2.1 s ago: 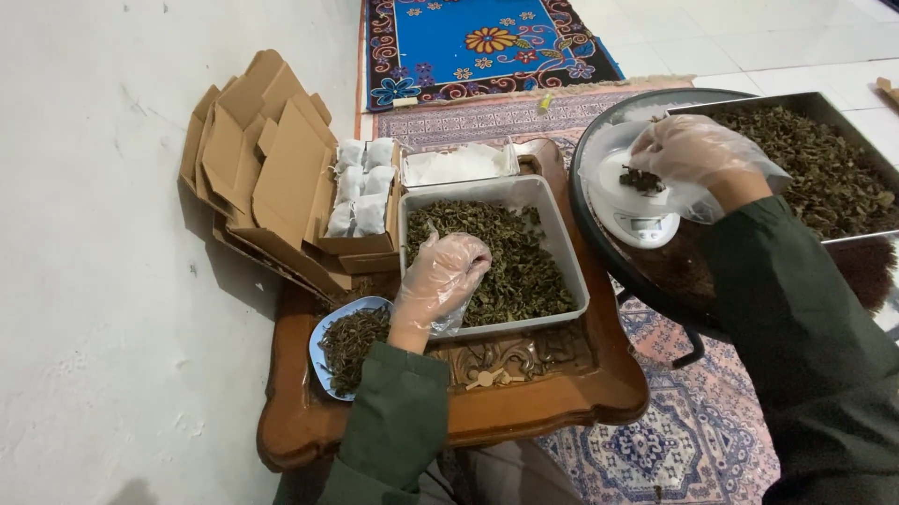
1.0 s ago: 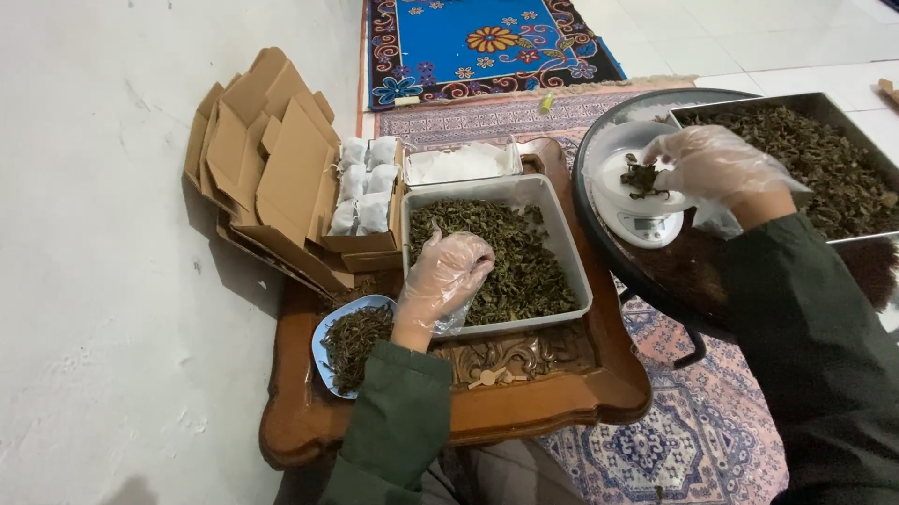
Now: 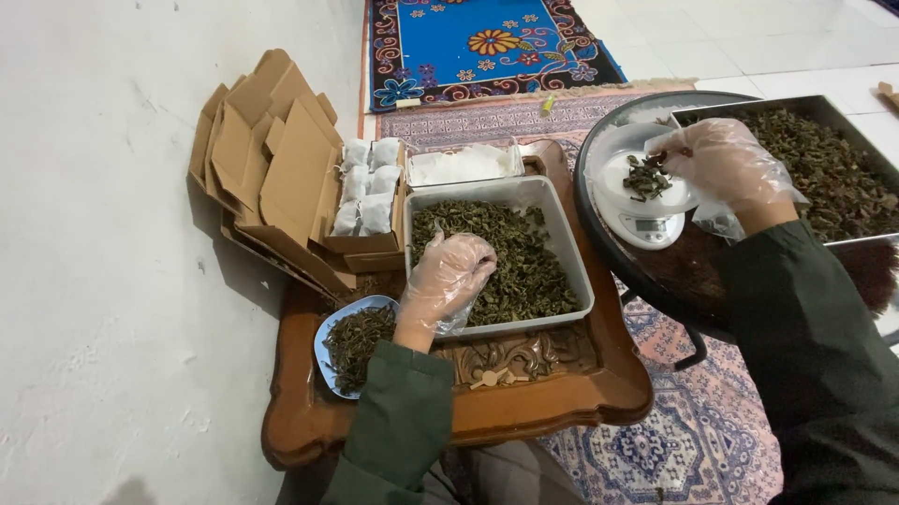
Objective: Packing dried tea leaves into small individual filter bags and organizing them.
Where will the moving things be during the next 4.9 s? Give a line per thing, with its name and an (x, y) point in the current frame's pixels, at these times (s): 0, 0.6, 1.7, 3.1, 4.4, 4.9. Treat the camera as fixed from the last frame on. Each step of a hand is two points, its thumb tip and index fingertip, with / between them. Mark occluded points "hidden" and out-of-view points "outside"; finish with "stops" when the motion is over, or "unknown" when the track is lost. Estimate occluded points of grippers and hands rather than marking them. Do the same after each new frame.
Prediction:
small white filter bag: hidden hidden hidden hidden (480, 156) (468, 235)
left hand: (490, 268)/(493, 261) (490, 268)/(494, 259) (503, 266)/(485, 257) (500, 269)/(490, 257) (474, 240)/(469, 220) (467, 233)/(469, 229)
right hand: (667, 166)/(650, 151) (625, 168)/(617, 162) (490, 265)/(484, 261) (495, 235)/(491, 230) (492, 156)/(488, 152) (481, 235)/(482, 209)

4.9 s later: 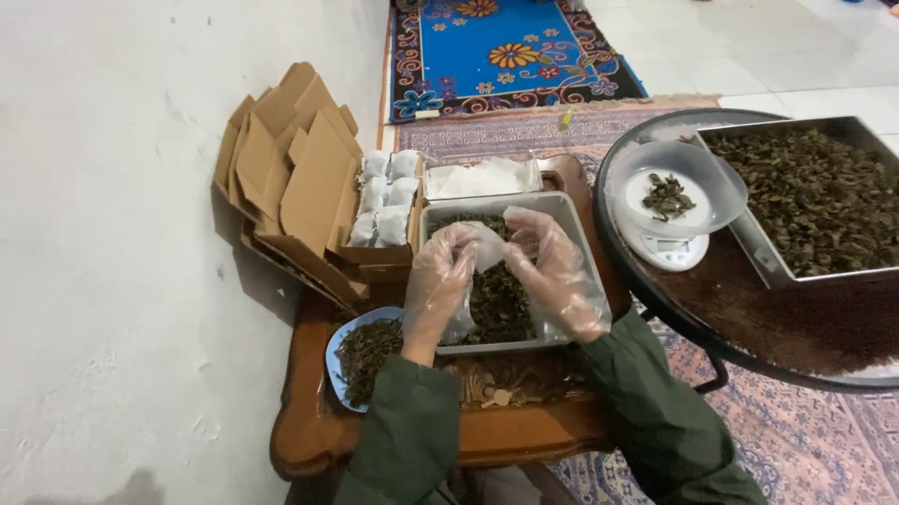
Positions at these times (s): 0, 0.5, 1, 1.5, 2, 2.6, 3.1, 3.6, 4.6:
small white filter bag: (486, 248) (499, 249) (499, 235) (494, 245) (508, 240) (505, 253) (509, 250) (507, 256) (499, 262)
left hand: (484, 246)/(486, 242) (490, 246)/(477, 248) (496, 254)/(496, 252) (501, 260)/(497, 259) (501, 266)/(501, 269) (504, 260)/(507, 262) (506, 260)/(509, 260) (505, 260)/(509, 262) (497, 257)/(499, 262)
right hand: (499, 249)/(500, 223) (517, 253)/(515, 245) (506, 264)/(500, 253) (507, 265)/(500, 252) (521, 256)/(519, 250) (491, 283)/(501, 270) (497, 282)/(497, 273) (504, 279)/(507, 275) (486, 290)/(488, 260)

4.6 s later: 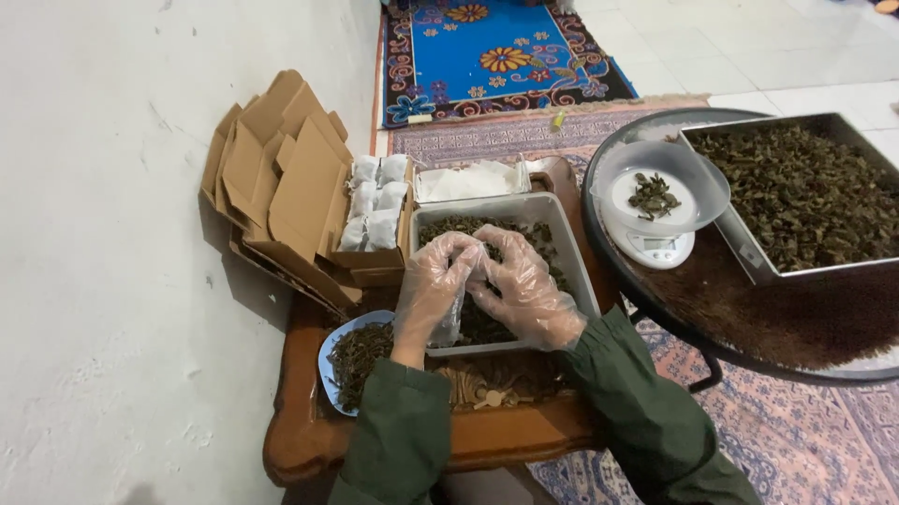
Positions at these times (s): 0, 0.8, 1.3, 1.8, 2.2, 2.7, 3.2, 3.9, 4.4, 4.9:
small white filter bag: (479, 258) (479, 254) (481, 250) (483, 254) (479, 257) (478, 255) (479, 257) (475, 255) stops
left hand: (476, 252)/(480, 258) (465, 272)/(492, 236) (479, 278)/(484, 224) (487, 268)/(489, 252) (491, 266)/(486, 249) (486, 273)/(486, 250) (485, 275)/(486, 248) (481, 272)/(480, 244) (474, 262)/(462, 233) (475, 266)/(473, 241)
right hand: (468, 286)/(468, 256) (478, 269)/(481, 235) (484, 263)/(487, 234) (493, 250)/(491, 239) (537, 224)/(530, 217) (673, 184)/(629, 172) (668, 168)/(645, 165) (635, 175)/(623, 169) (631, 159)/(614, 161) (630, 202)/(618, 189)

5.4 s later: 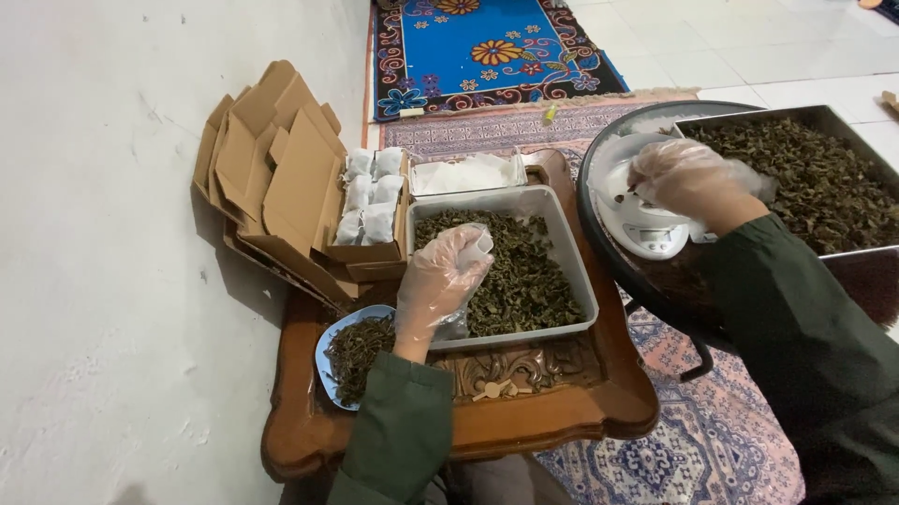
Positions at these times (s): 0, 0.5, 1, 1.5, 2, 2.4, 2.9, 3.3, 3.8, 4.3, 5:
small portion of dried tea leaves: (635, 185) (617, 173) (500, 229) (483, 240) (476, 232) (478, 231) (480, 236) hidden hidden hidden hidden
right hand: (643, 185)/(634, 182) (602, 179)/(592, 175) (505, 227)/(491, 231) (497, 233)/(484, 234) (483, 237)/(473, 233) (486, 219)/(473, 221) (477, 229)/(464, 229) (472, 219)/(463, 222) (607, 152)/(620, 157) (663, 182)/(645, 184) (601, 168)/(591, 165)

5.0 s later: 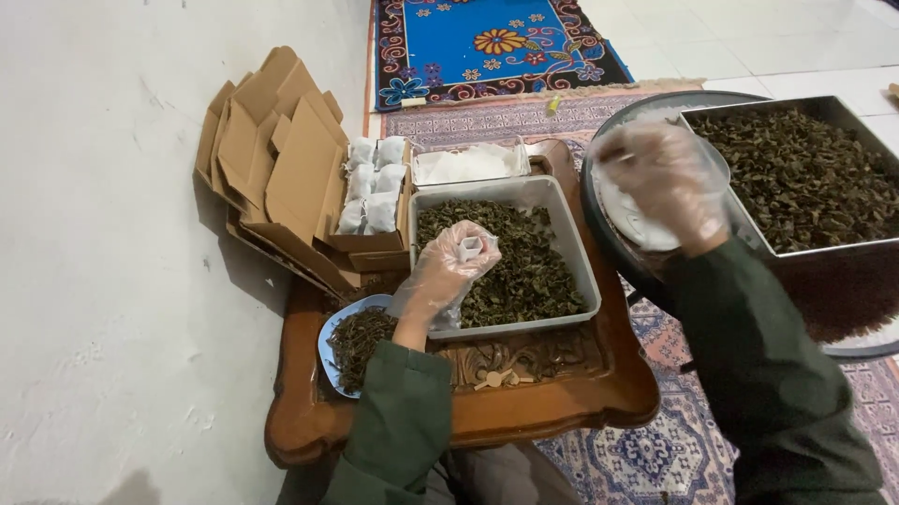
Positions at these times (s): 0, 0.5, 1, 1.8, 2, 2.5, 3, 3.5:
small white filter bag: (471, 248) (474, 251) (471, 253) (469, 248) (469, 249) (488, 242) stops
left hand: (504, 255)/(493, 248) (480, 242)/(476, 234) (502, 263)/(499, 214) (496, 256)/(488, 233) (498, 260)/(491, 220) (492, 234)/(476, 217) (480, 236)/(481, 232) (478, 227)/(478, 234)
right hand: (603, 167)/(593, 164) (489, 242)/(480, 240) (494, 234)/(477, 244) (485, 242)/(471, 244) (477, 254)/(477, 255) (498, 227)/(494, 222) (493, 237)/(481, 236) (487, 264)/(476, 248)

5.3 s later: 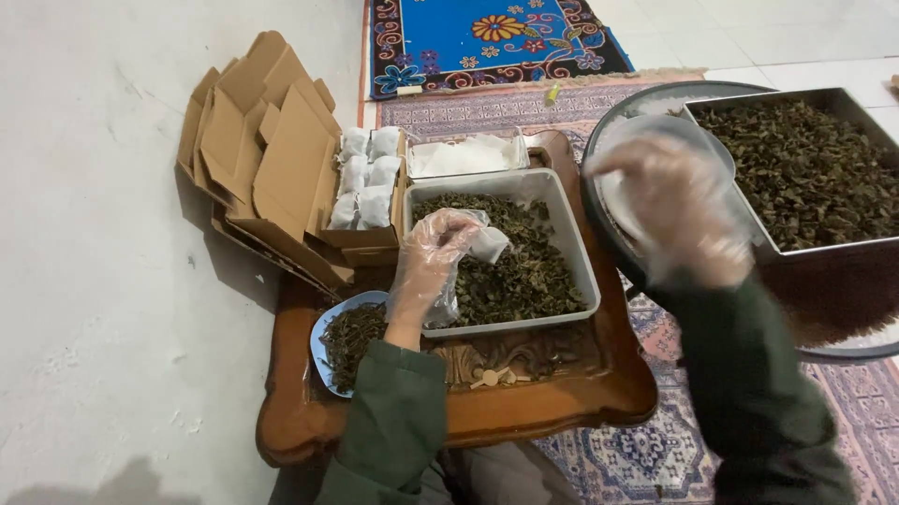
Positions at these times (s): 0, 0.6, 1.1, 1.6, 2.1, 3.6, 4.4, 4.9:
right hand: (640, 150)/(634, 152) (676, 181)/(661, 178) (656, 194)/(648, 173) (669, 182)/(648, 189) (656, 179)/(644, 181) (667, 170)/(656, 169) (500, 221)/(493, 207) (505, 229)/(488, 212)

